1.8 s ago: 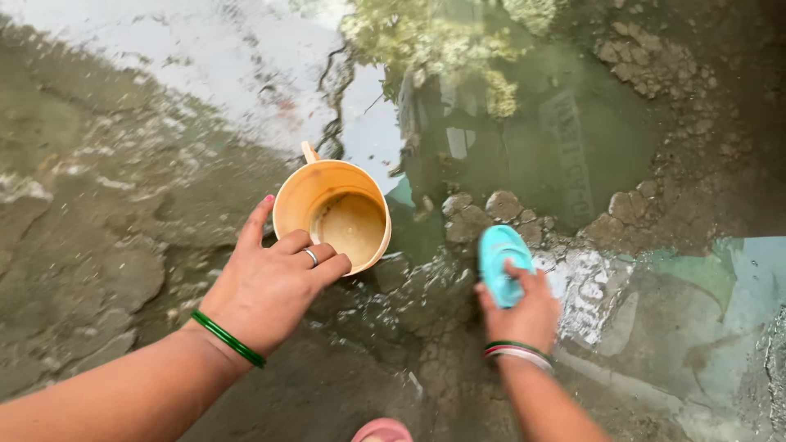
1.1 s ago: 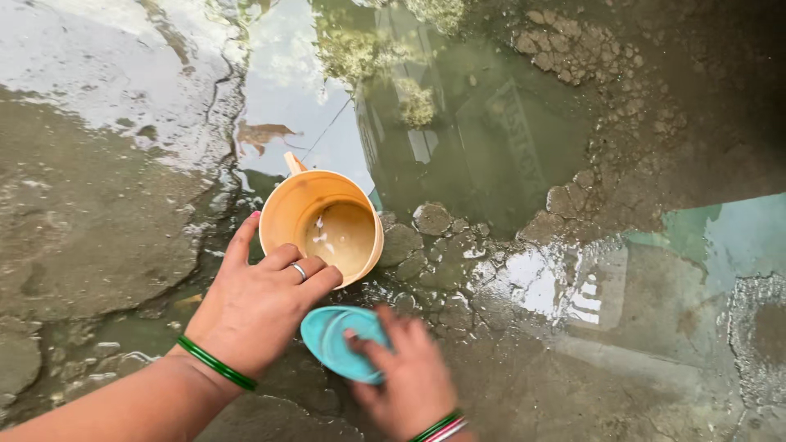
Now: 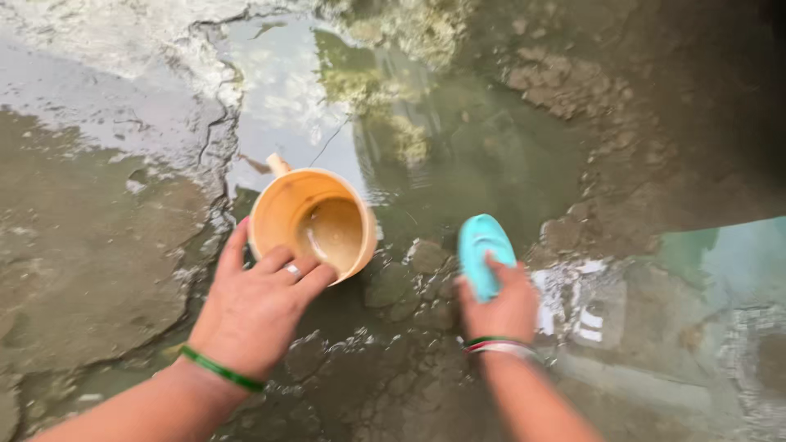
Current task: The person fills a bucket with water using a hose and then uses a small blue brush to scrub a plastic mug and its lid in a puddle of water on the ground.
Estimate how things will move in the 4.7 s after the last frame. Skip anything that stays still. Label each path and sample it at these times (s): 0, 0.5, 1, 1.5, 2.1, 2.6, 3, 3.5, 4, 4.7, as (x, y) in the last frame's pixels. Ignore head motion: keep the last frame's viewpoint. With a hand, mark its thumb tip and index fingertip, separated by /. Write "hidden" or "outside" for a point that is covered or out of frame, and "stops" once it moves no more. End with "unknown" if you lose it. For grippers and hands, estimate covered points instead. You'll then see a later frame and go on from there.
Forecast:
orange plastic mug: (313, 226) (264, 221) (195, 223) (184, 226) (177, 216) (210, 230) (85, 325) outside hidden hidden
small turquoise scrub brush: (486, 257) (346, 303) (322, 290) (309, 283) (302, 283) (328, 305) (399, 306) outside hidden hidden
left hand: (290, 291)/(327, 266) (248, 288)/(281, 262) (175, 298)/(217, 260) (171, 294)/(207, 261) (172, 297)/(202, 265) (203, 296)/(233, 273) (70, 429)/(119, 373) outside unknown
right hand: (436, 292)/(460, 263) (341, 344)/(351, 293) (348, 314)/(339, 286) (341, 306)/(334, 273) (318, 320)/(309, 278) (338, 335)/(342, 294) (404, 325)/(415, 303) outside/(12, 435) unknown

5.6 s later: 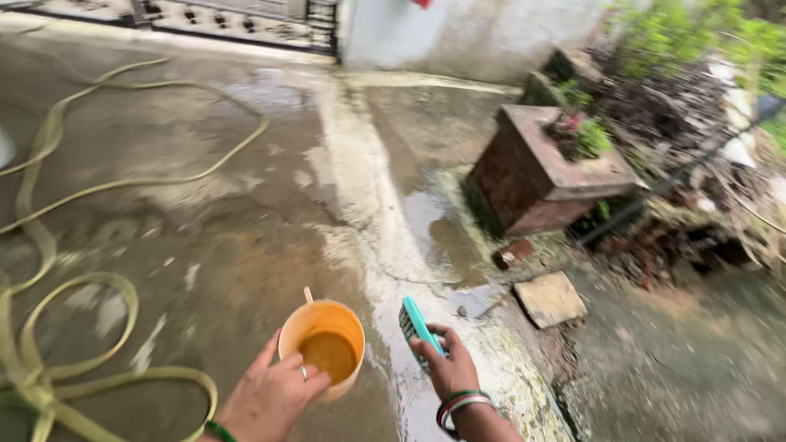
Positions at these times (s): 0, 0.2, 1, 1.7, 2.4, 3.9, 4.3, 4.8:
orange plastic mug: (322, 347) (344, 304) (385, 354) (443, 335) (441, 335) (447, 342) (444, 339) (443, 351)
small turquoise scrub brush: (420, 331) (435, 326) (440, 406) (477, 412) (481, 408) (459, 422) (460, 410) (464, 422)
left hand: (301, 393)/(318, 385) (329, 334)/(337, 332) (359, 370)/(366, 373) (421, 350)/(435, 353) (416, 353)/(434, 354) (425, 358)/(434, 361) (420, 356)/(435, 358) (417, 363)/(434, 366)
right hand: (416, 341)/(427, 328) (432, 330)/(448, 324) (425, 415)/(446, 403) (450, 411)/(478, 412) (459, 415)/(473, 408) (442, 431)/(472, 430) (445, 423)/(464, 421) (444, 425)/(466, 417)

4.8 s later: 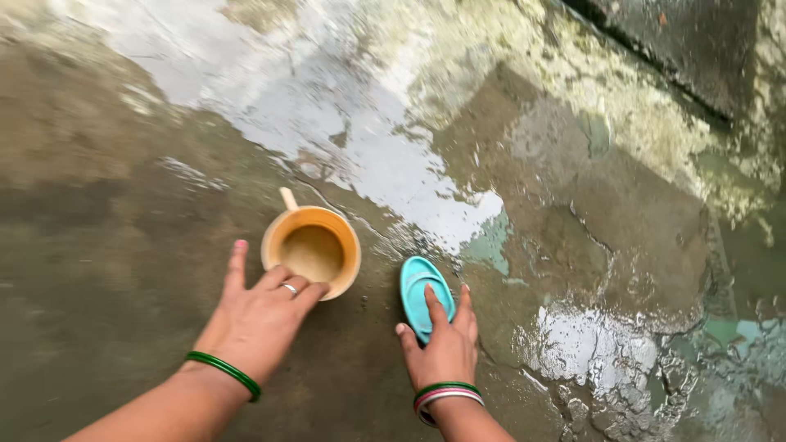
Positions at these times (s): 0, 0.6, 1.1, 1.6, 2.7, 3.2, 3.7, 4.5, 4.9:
left hand: (280, 312)/(320, 280) outside unknown
right hand: (400, 331)/(424, 286) (88, 413)/(98, 277) unknown

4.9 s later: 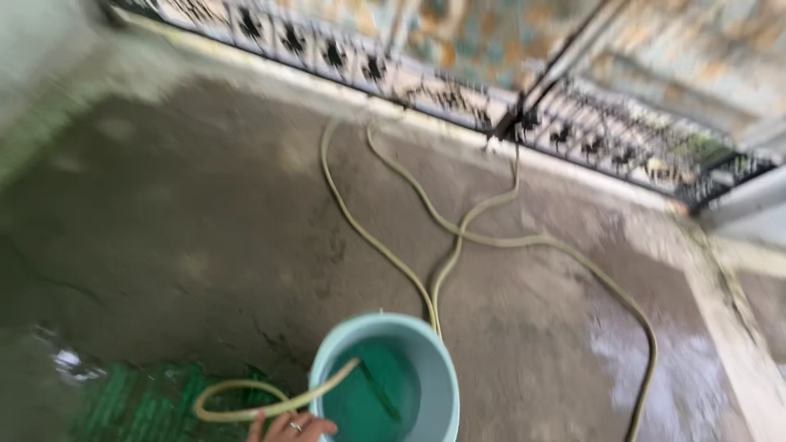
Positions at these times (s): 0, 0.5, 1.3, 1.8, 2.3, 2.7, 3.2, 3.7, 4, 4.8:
pale blue plastic bucket: (384, 387) (404, 352) (421, 434) outside outside outside outside hidden hidden hidden
long yellow-green garden hose: (276, 409) (308, 368) (404, 425) outside outside outside hidden hidden hidden hidden
left hand: (325, 429)/(324, 430) (318, 390)/(328, 354) outside/(412, 409) outside outside outside outside unknown
right hand: (377, 432)/(380, 400) outside/(382, 432) outside outside outside outside unknown

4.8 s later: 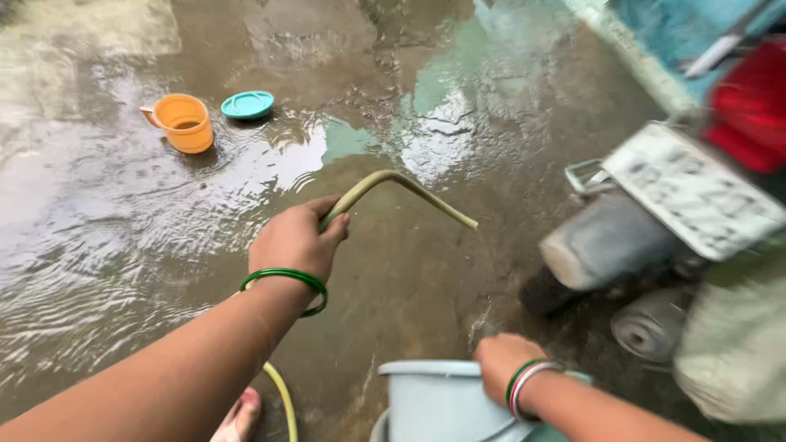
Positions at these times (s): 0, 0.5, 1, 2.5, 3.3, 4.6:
pale blue plastic bucket: (461, 405) (518, 314) (432, 298) (23, 422) (36, 149) (36, 149)
long yellow-green garden hose: (329, 217) (339, 172) (180, 235) outside hidden hidden
left hand: (354, 217)/(351, 204) (356, 179)/(354, 166) (223, 232)/(223, 206) outside outside (101, 156)/(93, 128)
right hand: (506, 367)/(494, 366) (474, 264)/(471, 264) (434, 283)/(416, 273) outside outside (151, 130)/(144, 107)

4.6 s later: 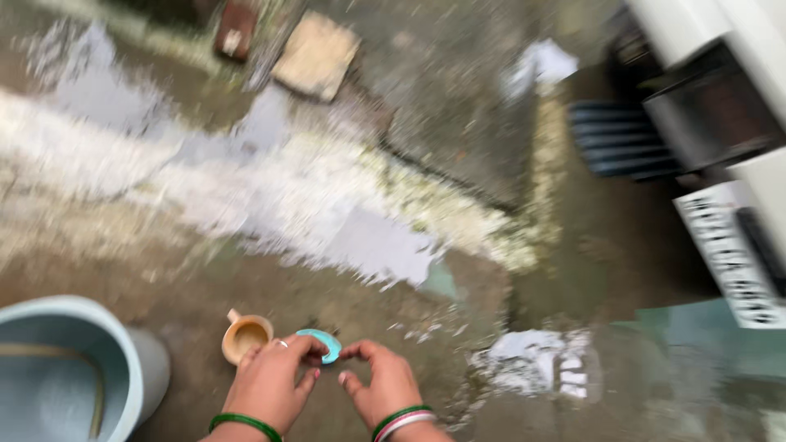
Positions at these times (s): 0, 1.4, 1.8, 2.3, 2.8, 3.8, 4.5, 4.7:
orange plastic mug: (247, 339) (313, 291) (309, 298) (311, 292) (309, 294) (278, 328) (301, 285) (367, 282)
small turquoise scrub brush: (319, 345) (380, 316) (383, 335) (387, 285) (381, 299) (352, 340) (396, 298) (428, 305)
left hand: (314, 374)/(319, 350) (347, 305)/(346, 284) (344, 307)/(345, 302) (343, 304)/(345, 298) (341, 307)/(344, 301) (322, 329)/(324, 321) (346, 305)/(351, 293) (391, 296)/(395, 291)
right hand: (343, 377)/(347, 355) (396, 326)/(381, 305) (405, 335)/(386, 314) (395, 311)/(381, 290) (389, 315)/(388, 285) (378, 342)/(356, 325) (405, 320)/(399, 290) (441, 326)/(435, 300)

